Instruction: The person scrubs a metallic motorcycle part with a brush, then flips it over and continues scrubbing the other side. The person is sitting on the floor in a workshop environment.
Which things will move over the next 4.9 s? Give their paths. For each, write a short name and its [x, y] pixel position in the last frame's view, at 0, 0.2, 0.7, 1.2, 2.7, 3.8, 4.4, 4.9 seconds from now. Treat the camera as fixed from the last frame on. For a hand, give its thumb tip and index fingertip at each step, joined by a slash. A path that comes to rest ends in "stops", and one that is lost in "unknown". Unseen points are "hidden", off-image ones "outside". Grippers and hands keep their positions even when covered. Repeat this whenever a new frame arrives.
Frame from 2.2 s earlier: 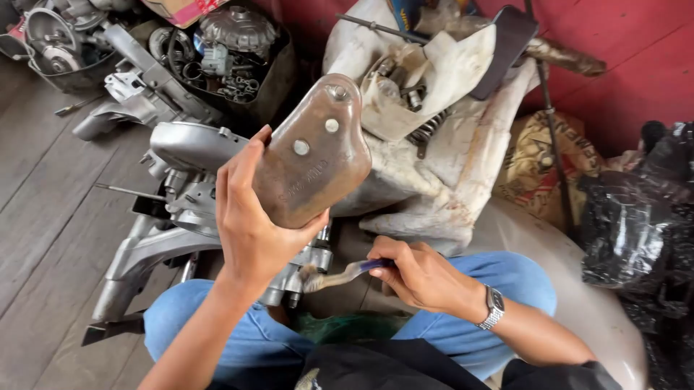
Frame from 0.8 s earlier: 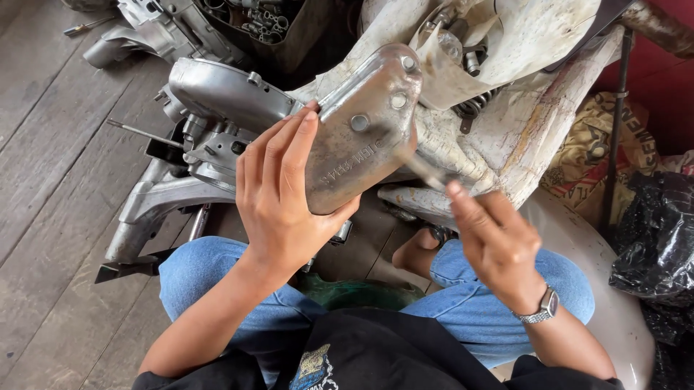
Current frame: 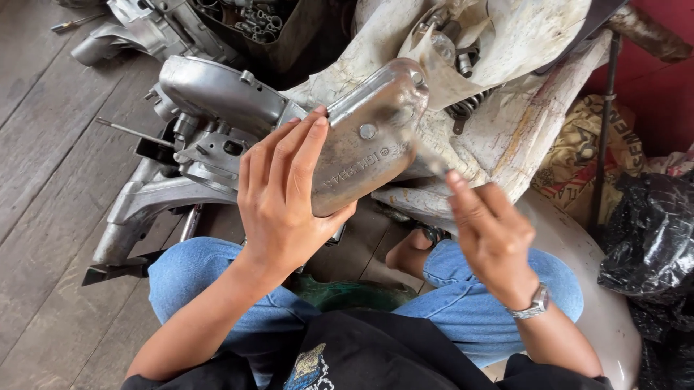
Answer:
toothbrush with purple and white handle: [442, 170] [391, 195] [455, 148] [390, 196] [377, 203] [373, 204] [451, 151] [386, 196]
left hand: [343, 184]/[325, 124] [344, 191]/[330, 124] [344, 190]/[331, 125] [347, 186]/[334, 126] [345, 191]/[338, 127] stops
right hand: [452, 194]/[451, 173] [423, 222]/[410, 197] [463, 184]/[465, 157] [408, 237]/[405, 199] [423, 233]/[396, 205] [423, 234]/[395, 205] [460, 191]/[465, 161] [429, 231]/[405, 200]

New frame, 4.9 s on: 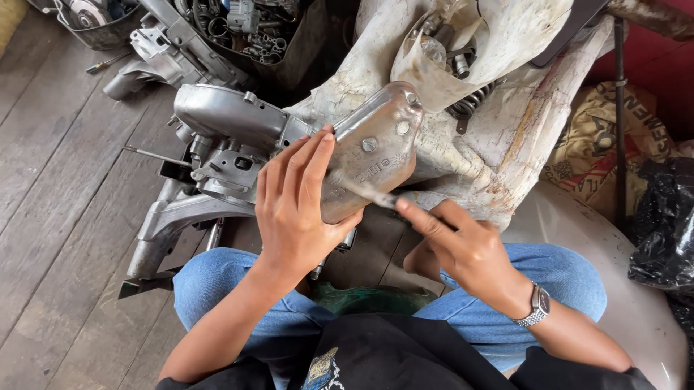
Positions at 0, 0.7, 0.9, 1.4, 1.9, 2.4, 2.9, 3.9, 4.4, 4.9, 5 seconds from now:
toothbrush with purple and white handle: [386, 200] [409, 178] [426, 168] [428, 168] [384, 208] [447, 155] [426, 169] [426, 171] [428, 167] [378, 210] [410, 182]
right hand: [433, 231]/[403, 203] [434, 212]/[424, 181] [451, 201]/[442, 171] [449, 203]/[441, 172] [426, 240]/[401, 209] [464, 194]/[457, 164] [451, 202]/[439, 172] [453, 202]/[442, 173] [454, 198]/[442, 168] [425, 240]/[396, 207] [446, 220]/[424, 187]

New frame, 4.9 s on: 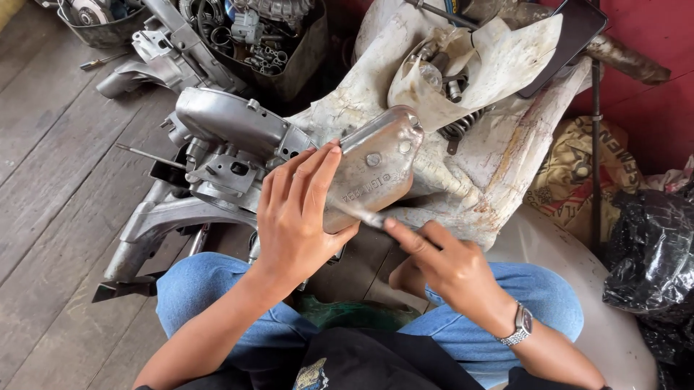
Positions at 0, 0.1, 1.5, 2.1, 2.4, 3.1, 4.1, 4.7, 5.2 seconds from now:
toothbrush with purple and white handle: [374, 220] [407, 195] [402, 196] [407, 191] [381, 212] [415, 185] [399, 198] [399, 198] [371, 219]
right hand: [417, 252]/[392, 218] [438, 233]/[420, 200] [428, 228]/[416, 197] [433, 223]/[424, 196] [426, 253]/[397, 216] [437, 221]/[429, 189] [429, 233]/[415, 200] [431, 230]/[420, 196] [426, 250]/[390, 215]

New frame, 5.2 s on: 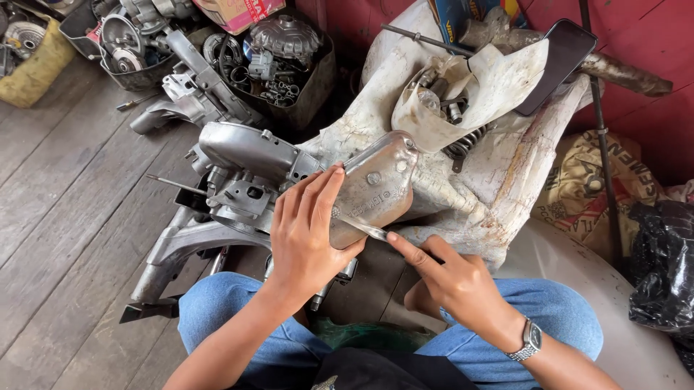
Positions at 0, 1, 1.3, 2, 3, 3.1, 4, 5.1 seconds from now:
toothbrush with purple and white handle: [377, 233] [416, 207] [384, 233] [403, 218] [392, 223] [435, 192] [432, 191] [398, 219]
right hand: [431, 262]/[394, 229] [446, 239]/[433, 208] [421, 263]/[399, 231] [437, 260]/[417, 219] [434, 263]/[409, 222] [453, 229]/[445, 197] [451, 230]/[445, 195] [437, 255]/[416, 219]

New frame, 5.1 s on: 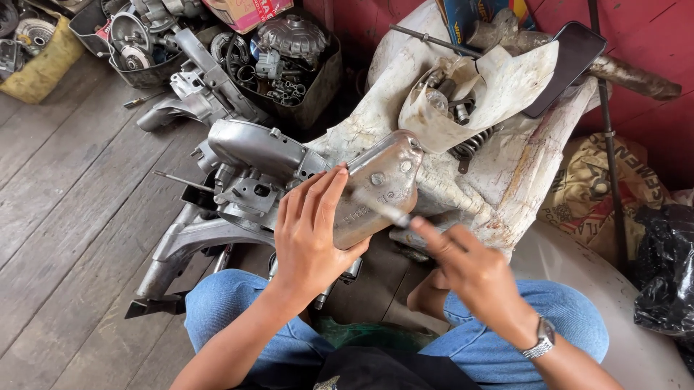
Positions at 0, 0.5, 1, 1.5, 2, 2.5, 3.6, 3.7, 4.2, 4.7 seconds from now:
toothbrush with purple and white handle: [401, 218] [437, 196] [439, 193] [402, 219] [387, 234] [405, 218] [378, 240] [392, 227] [422, 206] [428, 199]
right hand: [439, 254]/[420, 218] [458, 231]/[450, 200] [456, 231]/[452, 199] [435, 268]/[416, 221] [424, 268]/[401, 234] [435, 257]/[421, 218] [416, 281]/[394, 239] [433, 263]/[410, 226] [449, 241]/[435, 207] [448, 237]/[441, 202]

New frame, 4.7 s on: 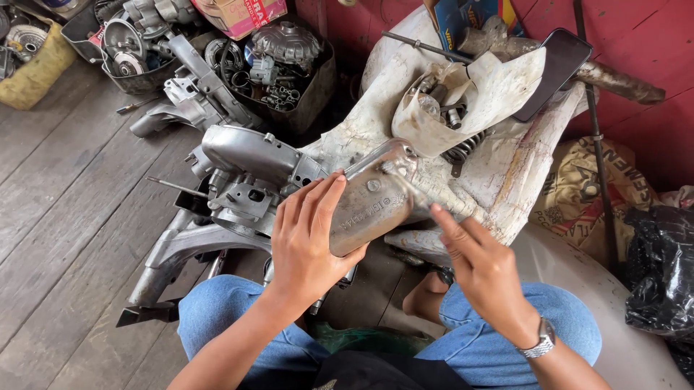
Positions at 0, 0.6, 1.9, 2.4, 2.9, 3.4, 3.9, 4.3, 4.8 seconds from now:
toothbrush with purple and white handle: [424, 202] [381, 237] [408, 219] [437, 202] [414, 217] [388, 237] [389, 236] [396, 231] [428, 209]
left hand: [358, 234]/[343, 178] [355, 241]/[344, 178] [360, 239]/[343, 181] [358, 244]/[344, 186] stops
right hand: [445, 239]/[436, 205] [421, 271]/[396, 236] [445, 253]/[426, 218] [466, 234]/[452, 204] [447, 250]/[429, 219] [429, 279]/[403, 239] [430, 278]/[408, 235] [433, 266]/[413, 229] [453, 244]/[441, 212]

